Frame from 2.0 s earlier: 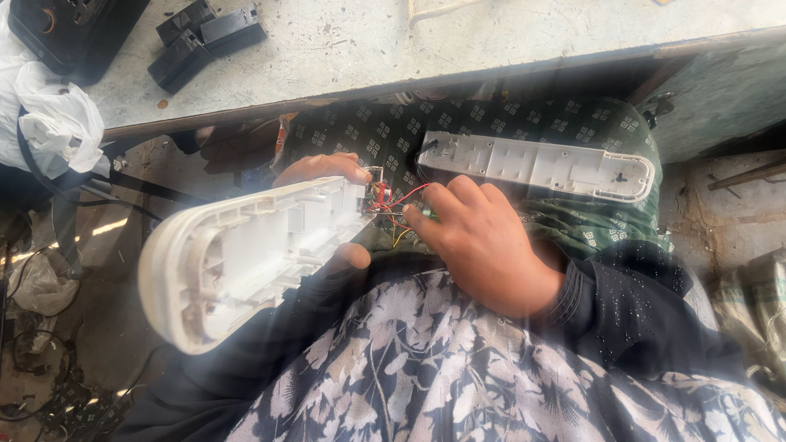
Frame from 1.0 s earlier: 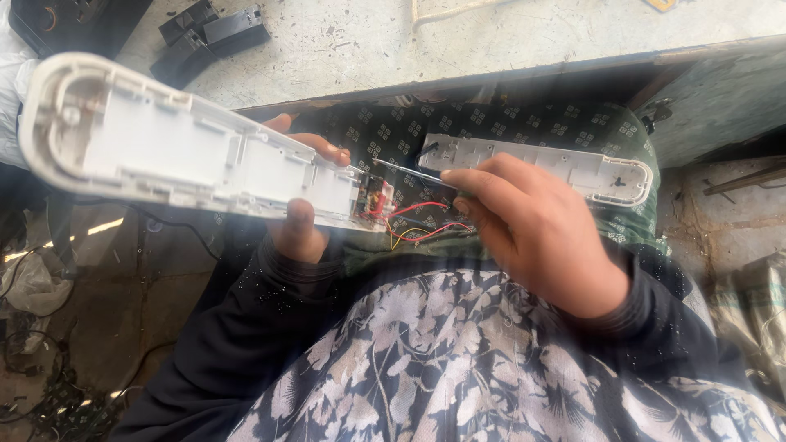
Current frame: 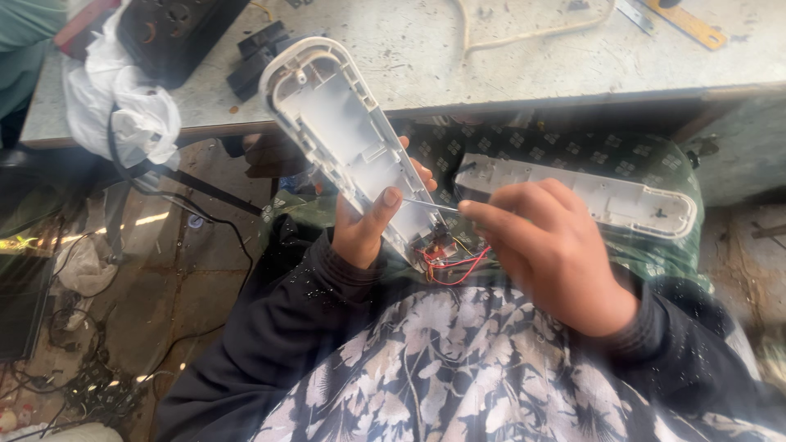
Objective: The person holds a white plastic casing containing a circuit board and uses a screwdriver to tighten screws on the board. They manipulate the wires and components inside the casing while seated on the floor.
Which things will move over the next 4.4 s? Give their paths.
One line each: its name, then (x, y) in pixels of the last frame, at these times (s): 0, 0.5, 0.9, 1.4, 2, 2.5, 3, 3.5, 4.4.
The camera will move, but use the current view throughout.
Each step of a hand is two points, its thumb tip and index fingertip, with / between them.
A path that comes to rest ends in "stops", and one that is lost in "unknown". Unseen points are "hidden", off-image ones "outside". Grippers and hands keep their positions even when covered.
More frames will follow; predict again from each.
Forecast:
white plastic casing with circuit board and wires: (359, 157) (357, 150) (377, 157) (384, 168) (372, 169) (371, 164) (372, 173) (366, 173) (374, 171)
green-handled screwdriver: (457, 210) (463, 204) (456, 213) (455, 215) (453, 216) (459, 210) (472, 199) (482, 187) (479, 191)
left hand: (396, 189)/(399, 140) (378, 179)/(392, 135) (399, 189)/(417, 157) (400, 202)/(425, 171) (387, 195)/(410, 147) (388, 202)/(409, 150) (391, 211)/(414, 163) (392, 208)/(412, 169) (403, 204)/(424, 161)
right hand: (489, 229)/(468, 206) (492, 231)/(470, 198) (486, 241)/(461, 204) (487, 242)/(462, 208) (483, 244)/(463, 209) (490, 236)/(470, 202) (511, 227)/(485, 191) (512, 212)/(495, 183) (498, 203)/(479, 190)

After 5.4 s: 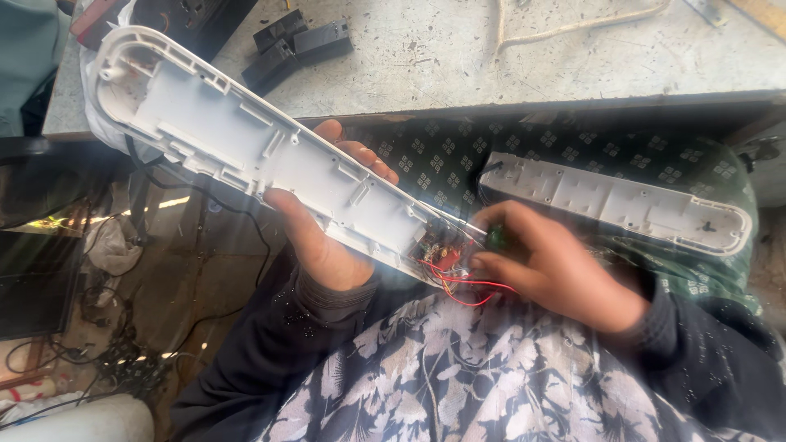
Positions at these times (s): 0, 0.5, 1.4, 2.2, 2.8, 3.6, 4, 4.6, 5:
white plastic casing with circuit board and wires: (276, 162) (305, 149) (295, 152) (167, 169) (187, 161) (263, 144) (300, 144) (285, 160) (302, 168)
green-handled screwdriver: (481, 233) (476, 222) (498, 267) (491, 264) (484, 258) (486, 248) (492, 250) (489, 253) (500, 255)
left hand: (264, 196)/(337, 136) (281, 171)/(350, 119) (262, 161)/(331, 118) (237, 232)/(297, 128) (247, 228)/(303, 130) (347, 214)/(358, 128) (352, 196)/(367, 138) (350, 208)/(357, 144) (363, 219)/(369, 146)
right hand: (481, 262)/(482, 231) (492, 251)/(484, 220) (529, 296)/(503, 260) (548, 302)/(507, 254) (527, 288)/(491, 256) (504, 272)/(493, 234) (518, 284)/(487, 242) (517, 295)/(487, 253) (498, 269)/(528, 270)

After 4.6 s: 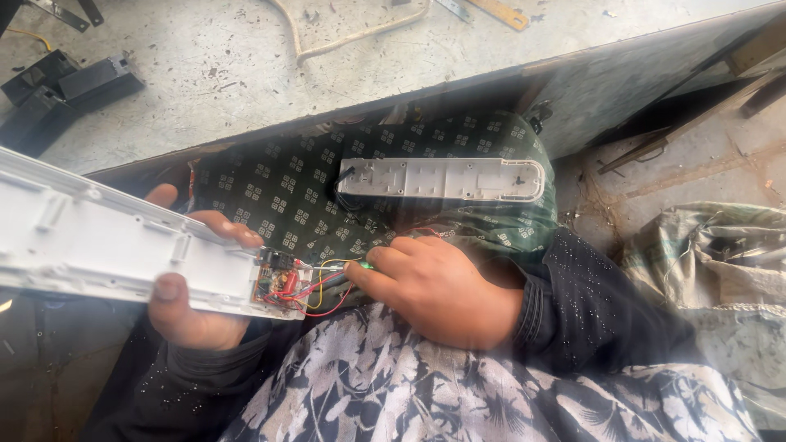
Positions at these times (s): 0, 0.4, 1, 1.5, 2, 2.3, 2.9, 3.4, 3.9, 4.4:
white plastic casing with circuit board and wires: (68, 243) (92, 247) (62, 264) (63, 248) (74, 249) (62, 267) (47, 275) (17, 258) (18, 256) (13, 275)
left hand: (174, 274)/(175, 195) (190, 282)/(188, 195) (171, 297)/(173, 192) (170, 285)/(178, 195) (160, 280)/(170, 207) (156, 287)/(154, 205) (162, 304)/(162, 211) (128, 295)/(142, 197) (122, 291)/(142, 197) (124, 305)/(137, 200)
right hand: (392, 296)/(350, 267) (370, 276)/(398, 268) (375, 284)/(379, 259) (394, 284)/(356, 255) (400, 287)/(369, 260) (382, 283)/(375, 253) (396, 285)/(361, 252) (396, 288)/(358, 256) (396, 292)/(355, 259) (398, 285)/(363, 250)

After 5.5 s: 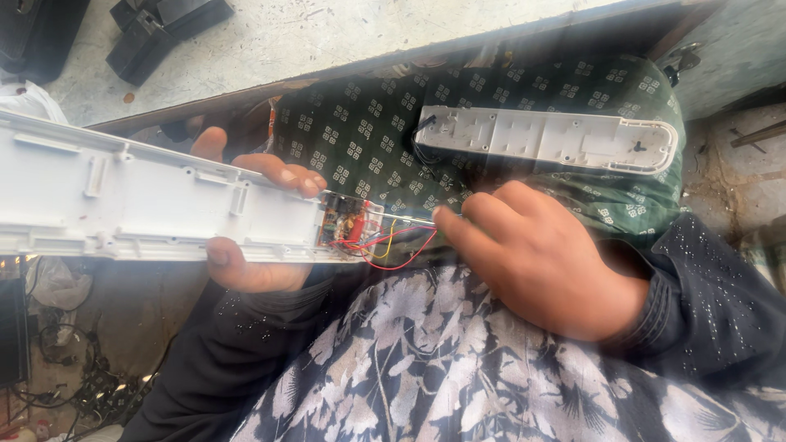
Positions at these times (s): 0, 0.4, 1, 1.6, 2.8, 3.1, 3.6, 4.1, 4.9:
white plastic casing with circuit board and wires: (113, 199) (115, 202) (203, 193) (133, 136) (156, 143) (170, 160) (186, 165) (197, 168) (258, 146)
green-handled screwdriver: (432, 222) (443, 221) (440, 204) (426, 246) (422, 253) (409, 261) (408, 255) (413, 253) (420, 246)
left hand: (207, 239)/(217, 137) (211, 245)/(222, 137) (352, 227)/(304, 144) (212, 183)/(235, 107) (225, 195)/(259, 114) (251, 217)/(265, 118) (265, 225)/(273, 121) (275, 224)/(280, 122) (318, 203)/(322, 131)
right hand: (473, 248)/(444, 210) (489, 243)/(453, 208) (489, 230)/(450, 192) (465, 271)/(440, 226) (463, 281)/(422, 232) (461, 292)/(416, 250) (459, 289)/(420, 248) (461, 291)/(423, 247) (473, 273)/(427, 243)

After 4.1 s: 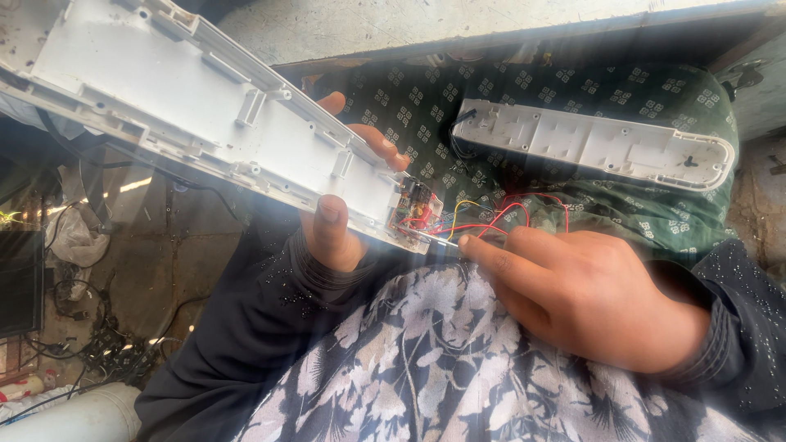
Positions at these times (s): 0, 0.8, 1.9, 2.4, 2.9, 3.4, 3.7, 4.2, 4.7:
white plastic casing with circuit board and wires: (255, 135) (312, 119) (339, 119) (349, 117) (354, 116) (362, 114) stops
green-handled screwdriver: (457, 246) (463, 239) (467, 248) (485, 246) (486, 248) (484, 243) (484, 246) (475, 244) (485, 247)
left hand: (332, 200)/(336, 97) (371, 183)/(372, 112) (385, 170)/(385, 122) (403, 182)/(400, 123) (405, 178)/(400, 122) (411, 180)/(407, 124) stops
right hand: (502, 289)/(470, 239) (515, 272)/(471, 237) (505, 293)/(467, 253) (497, 267)/(512, 255) (496, 270)/(518, 256) (511, 268)/(494, 229) (508, 272)/(497, 232) stops

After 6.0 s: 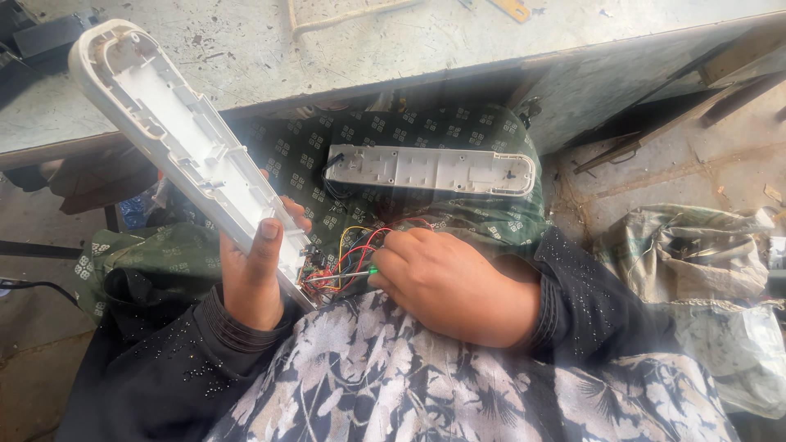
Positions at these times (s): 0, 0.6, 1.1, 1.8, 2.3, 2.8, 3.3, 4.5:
white plastic casing with circuit board and wires: (206, 166) (230, 169) (232, 166) (187, 185) (196, 188) (195, 192) (233, 229) (157, 221)
green-handled screwdriver: (364, 273) (361, 274) (365, 276) (369, 263) (364, 263) (365, 265) (362, 261) (354, 245)
left hand: (271, 221)/(262, 175) (278, 220)/(273, 180) (285, 217)/(277, 174) (279, 231)/(236, 156) (309, 251)/(260, 170) (314, 262)/(261, 170) (341, 295)/(283, 189) (308, 268)/(236, 173)
right hand: (377, 290)/(385, 270) (398, 290)/(383, 274) (405, 292)/(385, 274) (407, 281)/(376, 255) (412, 283)/(374, 251) (413, 282)/(375, 253) (409, 284)/(375, 254) (402, 270)/(364, 234)

